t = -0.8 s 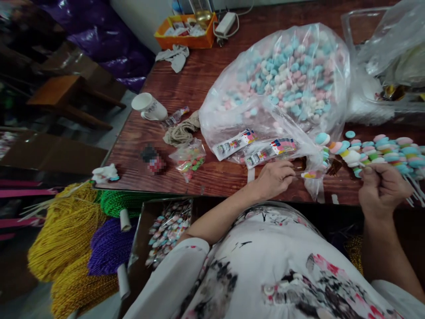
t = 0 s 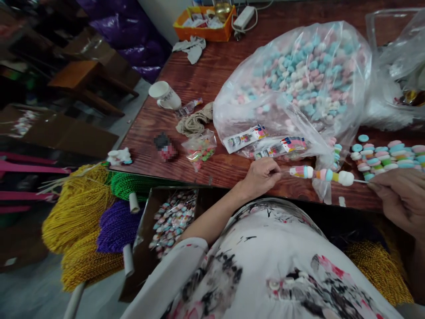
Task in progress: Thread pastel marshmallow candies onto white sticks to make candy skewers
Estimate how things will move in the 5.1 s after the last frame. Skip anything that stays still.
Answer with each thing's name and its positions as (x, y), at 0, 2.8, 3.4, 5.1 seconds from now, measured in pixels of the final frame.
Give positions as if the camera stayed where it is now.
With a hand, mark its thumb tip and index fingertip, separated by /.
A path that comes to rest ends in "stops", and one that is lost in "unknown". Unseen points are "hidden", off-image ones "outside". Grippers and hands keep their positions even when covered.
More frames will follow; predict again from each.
marshmallow skewer with white end candy: (323, 175) (286, 195) (284, 180) (280, 180)
clear printed candy wrapper: (292, 172) (280, 197) (274, 181) (279, 181)
left hand: (281, 173)/(279, 177) (293, 219)/(283, 208) (282, 189)/(277, 182) (288, 164)/(286, 154)

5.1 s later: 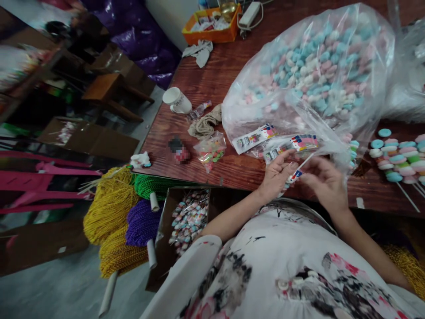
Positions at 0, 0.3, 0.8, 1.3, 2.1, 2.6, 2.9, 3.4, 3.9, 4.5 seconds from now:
marshmallow skewer with white end candy: (290, 180) (294, 188) (287, 194) (283, 187) (276, 182) (271, 178) (268, 177) (285, 178) (287, 186) (295, 180)
clear printed candy wrapper: (290, 181) (293, 190) (285, 196) hidden hidden (270, 180) (267, 179) (284, 179) (286, 187) (295, 181)
gold twist tie: hidden hidden hidden hidden hidden hidden hidden (293, 168) (296, 176) (304, 172)
left hand: (298, 163)/(296, 152) (297, 177)/(302, 183) (305, 186)/(296, 191) (292, 185)/(290, 187) (300, 195)/(297, 197) (282, 170)/(280, 175) (278, 168)/(275, 175) (294, 175)/(297, 180) (300, 180)/(296, 185) (306, 177)/(308, 178)
right hand: (304, 172)/(302, 160) (303, 179)/(301, 182) (306, 186)/(294, 184) (303, 184)/(304, 189) (306, 191)/(309, 198) (300, 171)/(303, 170) (300, 170)/(299, 172) (295, 175)/(289, 172) (300, 183)/(294, 161) (308, 183)/(317, 168)

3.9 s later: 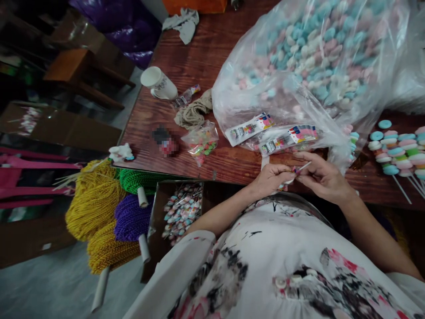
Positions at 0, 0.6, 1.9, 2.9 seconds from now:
marshmallow skewer with white end candy: (286, 182) (294, 175) (278, 210) (293, 173)
clear printed candy wrapper: (285, 183) (294, 176) (277, 209) (291, 178)
gold twist tie: (295, 171) (304, 167) hidden (295, 160)
left hand: (300, 175)/(295, 180) (307, 173)/(308, 173) (298, 228)/(296, 225) (299, 177)/(305, 169)
right hand: (299, 178)/(293, 155) (307, 178)/(317, 163) (306, 212)/(300, 213) (302, 161)/(302, 165)

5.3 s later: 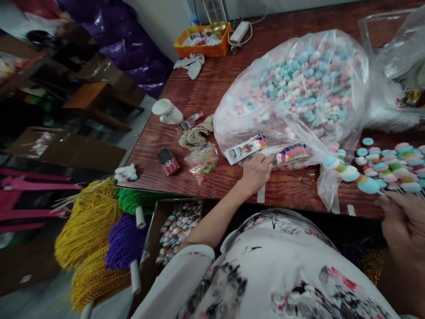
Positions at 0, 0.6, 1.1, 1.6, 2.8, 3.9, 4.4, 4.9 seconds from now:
marshmallow skewer with blue end candy: (351, 175) (316, 185) (310, 195) (310, 182) (305, 173) (302, 182) (298, 181) (291, 186)
clear printed candy wrapper: (282, 155) (283, 156) (277, 157) (273, 162) (274, 166) (275, 175) (275, 179) (277, 186)
left hand: (270, 166)/(274, 160) (272, 162)/(273, 164) (271, 166)/(274, 163) (268, 164)/(271, 165) (278, 169)/(278, 167) (277, 175)/(278, 174) (286, 195)/(290, 173) (296, 203)/(283, 188)
right hand: (370, 197)/(374, 192) (349, 206)/(347, 201) (328, 200)/(327, 207) (342, 186)/(344, 190) (340, 183)/(340, 183) (341, 194)/(338, 194) (335, 189)/(331, 189) (323, 187)/(323, 190)

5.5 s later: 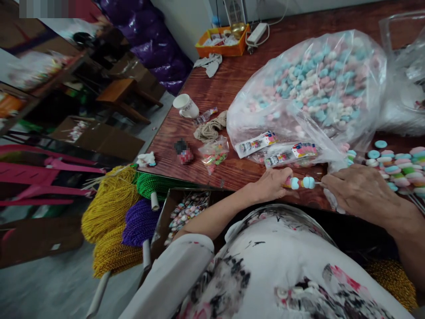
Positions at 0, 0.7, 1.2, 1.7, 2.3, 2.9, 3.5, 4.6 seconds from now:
marshmallow skewer with blue end candy: (295, 183) (292, 184) (286, 188) (287, 190) (290, 182) (285, 188) (281, 184) (291, 168)
clear printed candy wrapper: (282, 183) (281, 184) (267, 186) (268, 189) (274, 178) (274, 185) (272, 179) (277, 163)
left hand: (297, 196)/(290, 182) (298, 202)/(300, 162) (259, 208)/(271, 200) (282, 211)/(276, 205) (279, 183)/(278, 179) (289, 201)/(283, 191) (284, 186)/(287, 182) (287, 140)/(280, 155)
right hand: (331, 184)/(333, 190) (326, 182)/(322, 187) (324, 194)/(315, 194) (326, 193)/(316, 194) (325, 192)/(322, 191) (316, 195)/(310, 195) (299, 194)/(296, 198) (311, 184)/(308, 179)

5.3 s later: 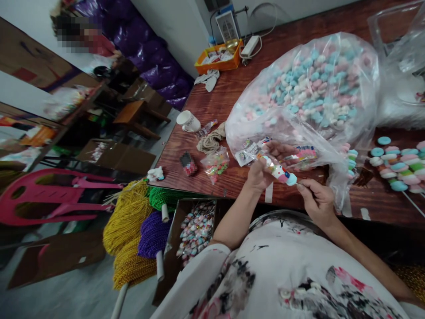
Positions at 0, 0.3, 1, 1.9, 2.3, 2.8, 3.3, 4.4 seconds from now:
marshmallow skewer with blue end candy: (279, 172) (277, 169) (277, 171) (267, 163) (286, 180) (286, 180) (289, 189) (285, 198)
clear printed candy wrapper: (272, 167) (274, 166) (275, 170) (266, 162) (286, 180) (286, 180) (289, 190) (285, 198)
left hand: (267, 154)/(279, 158) (260, 139)/(269, 157) (278, 152)/(273, 165) (289, 168)/(287, 169) (291, 191)/(291, 179) (290, 174)/(290, 175) (289, 181)/(296, 178) (295, 203)/(289, 207)
right hand: (298, 187)/(296, 190) (294, 190)/(290, 190) (287, 177)/(286, 183) (287, 182)/(285, 187) (312, 180)/(308, 185) (295, 183)/(294, 173) (296, 181)/(291, 178) (301, 191)/(303, 198)

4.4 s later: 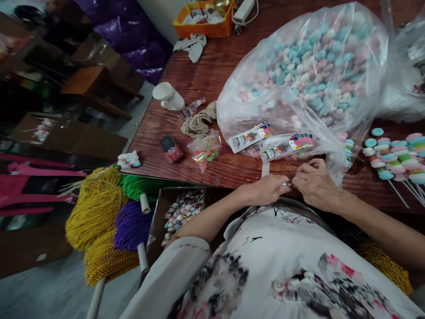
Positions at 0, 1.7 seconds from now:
left hand: (293, 192)/(286, 196) (293, 173)/(288, 176)
right hand: (298, 180)/(299, 187) (327, 168)/(325, 170)

